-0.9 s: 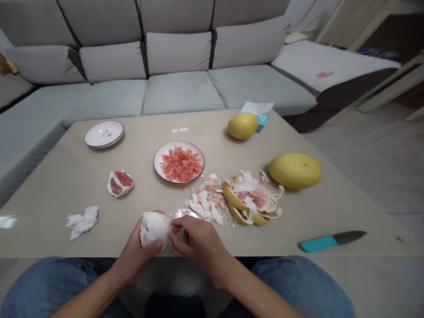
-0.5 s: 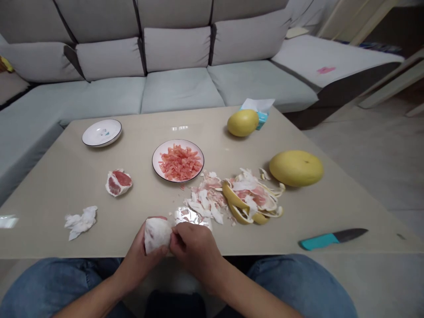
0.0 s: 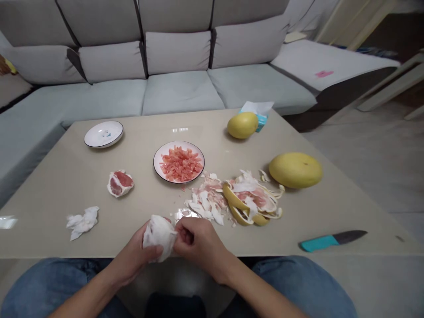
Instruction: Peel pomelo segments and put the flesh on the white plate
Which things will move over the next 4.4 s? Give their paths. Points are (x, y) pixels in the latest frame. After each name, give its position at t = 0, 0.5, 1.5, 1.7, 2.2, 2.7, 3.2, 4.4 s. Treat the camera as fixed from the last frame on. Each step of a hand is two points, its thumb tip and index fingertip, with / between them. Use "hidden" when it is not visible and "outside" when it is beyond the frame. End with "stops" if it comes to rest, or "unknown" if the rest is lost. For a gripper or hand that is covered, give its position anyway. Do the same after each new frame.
pomelo chunk covered in white pith: (160, 237) (161, 240) (164, 238) (164, 239) (161, 235) (155, 229) (160, 236) (159, 229)
left hand: (165, 247)/(168, 221) (164, 244)/(167, 221) (167, 246)/(173, 222) (169, 248)/(175, 226) (166, 245)/(168, 221) (157, 237)/(170, 223) (164, 243)/(173, 229) (159, 238)/(167, 224)
right hand: (181, 239)/(181, 243) (198, 212)/(197, 219) (181, 235)/(177, 235) (184, 235)/(181, 239) (191, 220)/(183, 223) (174, 238)/(168, 234) (181, 237)/(176, 240) (171, 236)/(177, 237)

